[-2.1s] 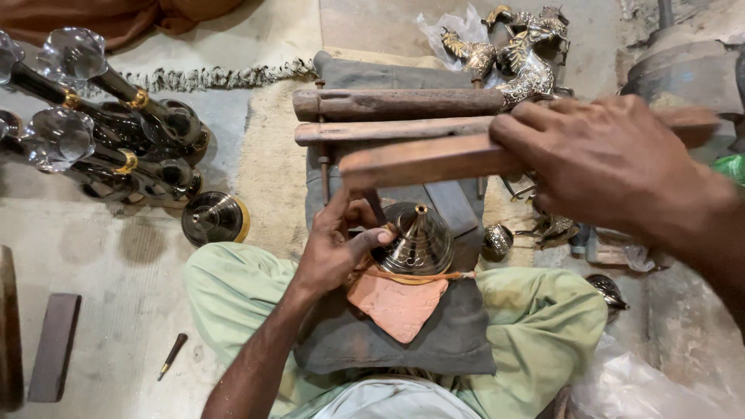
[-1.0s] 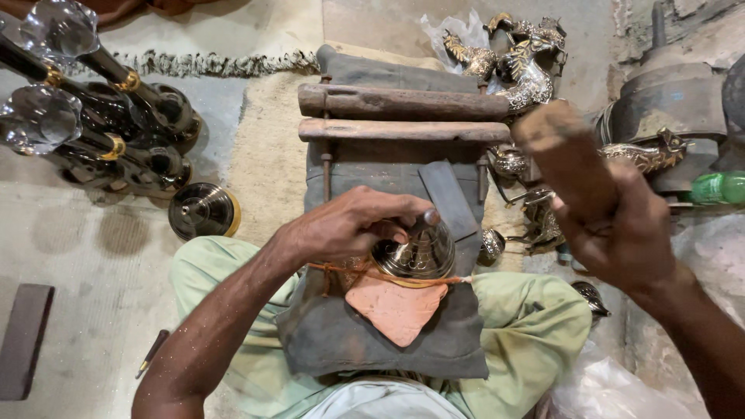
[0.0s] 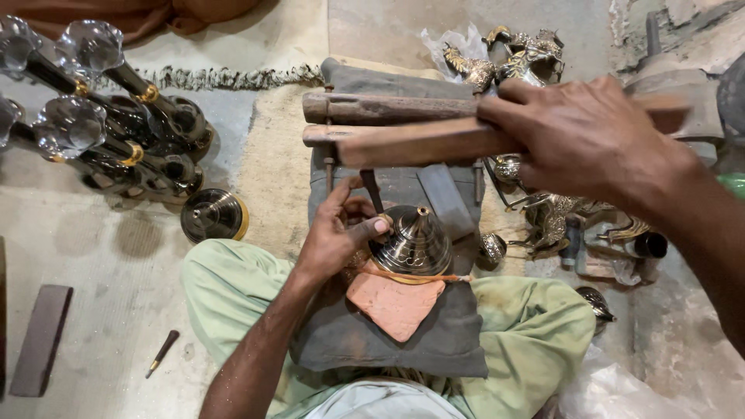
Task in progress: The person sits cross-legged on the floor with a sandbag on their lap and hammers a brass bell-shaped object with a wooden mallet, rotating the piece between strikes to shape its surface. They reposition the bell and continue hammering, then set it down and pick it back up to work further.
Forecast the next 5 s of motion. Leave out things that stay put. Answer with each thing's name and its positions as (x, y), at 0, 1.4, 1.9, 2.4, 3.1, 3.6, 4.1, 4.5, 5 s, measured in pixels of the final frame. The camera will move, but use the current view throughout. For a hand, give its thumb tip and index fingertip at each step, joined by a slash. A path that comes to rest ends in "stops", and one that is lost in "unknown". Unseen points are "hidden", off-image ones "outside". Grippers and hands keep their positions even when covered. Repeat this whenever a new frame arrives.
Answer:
wooden bar mallet: (501, 133) (431, 264) (498, 237) (530, 232) (539, 198) (530, 237) (537, 220) (547, 189) (540, 187)
dark metal engraving chisel: (374, 194) (424, 178) (392, 176) (462, 227) (473, 231) (493, 239) (475, 233) (448, 226) (425, 226)
left hand: (387, 224)/(373, 178) (418, 210)/(423, 192) (416, 213)/(402, 198) (455, 250)/(468, 208) (452, 244)/(481, 212) (471, 257)/(504, 226) (454, 249)/(485, 221) (421, 247)/(452, 205) (422, 246)/(429, 209)
right hand: (535, 159)/(501, 129) (460, 331)/(456, 277) (481, 292)/(491, 253) (541, 271)/(551, 236) (561, 259)/(563, 220) (537, 274)/(552, 246) (556, 252)/(563, 217) (575, 212)/(560, 163) (580, 211)/(561, 165)

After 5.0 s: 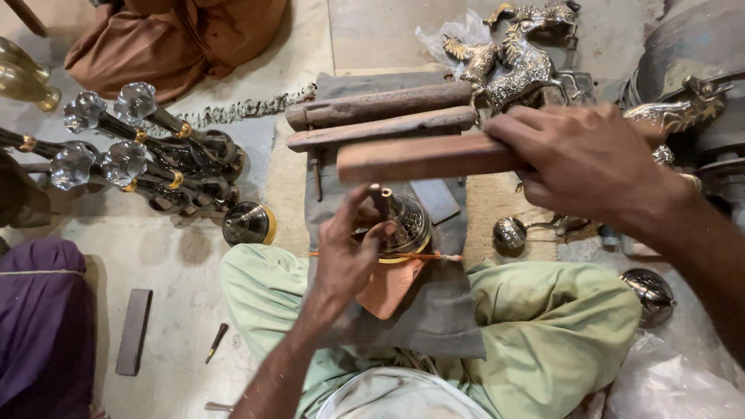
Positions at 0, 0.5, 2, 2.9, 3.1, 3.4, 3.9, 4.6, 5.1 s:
wooden bar mallet: (483, 154) (495, 172) (542, 168) (481, 149) (529, 145) (507, 213) (512, 256) (516, 227) (468, 162)
dark metal engraving chisel: (380, 206) (407, 203) (400, 208) (391, 209) (392, 204) (400, 212) (408, 235) (397, 224) (377, 204)
left hand: (382, 225)/(380, 189) (378, 225)/(412, 183) (384, 222)/(412, 191) (375, 222)/(388, 190) (375, 222)/(391, 186) (386, 231)/(403, 197) (390, 247)/(421, 224) (378, 240)/(409, 210) (367, 220)/(378, 187)
right hand: (528, 173)/(500, 129) (534, 215)/(531, 173) (525, 225)/(531, 182) (528, 174)/(533, 141) (536, 202)/(545, 178) (534, 236)/(540, 210) (517, 271)/(537, 251) (532, 237)/(543, 206) (519, 178)/(496, 134)

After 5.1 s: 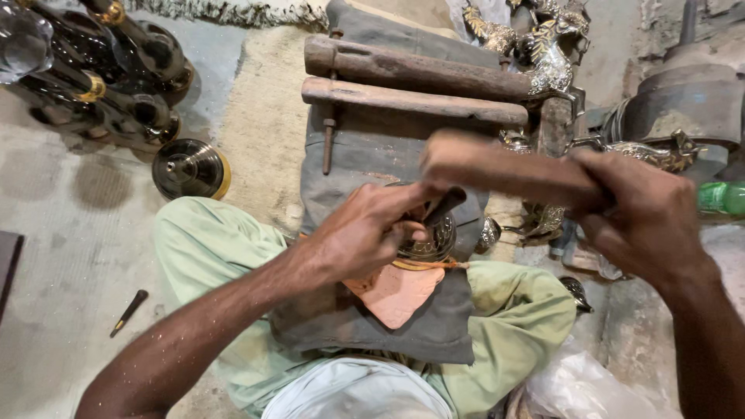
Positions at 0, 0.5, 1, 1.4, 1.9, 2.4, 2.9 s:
wooden bar mallet: (530, 177) (503, 112) (597, 181) (587, 253) (581, 281) (611, 205) (518, 162)
dark metal engraving chisel: (440, 211) (396, 204) (443, 210) (459, 238) (458, 244) (439, 213) (387, 194)
left hand: (418, 225)/(449, 192) (405, 228)/(394, 189) (403, 224)/(447, 191) (426, 261)/(467, 229) (428, 255)/(485, 242) (410, 227)/(455, 203) (395, 222)/(385, 174)
right hand: (584, 211)/(579, 158) (588, 173)/(570, 127) (570, 249)/(595, 201) (549, 289)/(585, 263) (544, 298)/(573, 291) (576, 267)/(593, 215) (589, 189)/(570, 129)

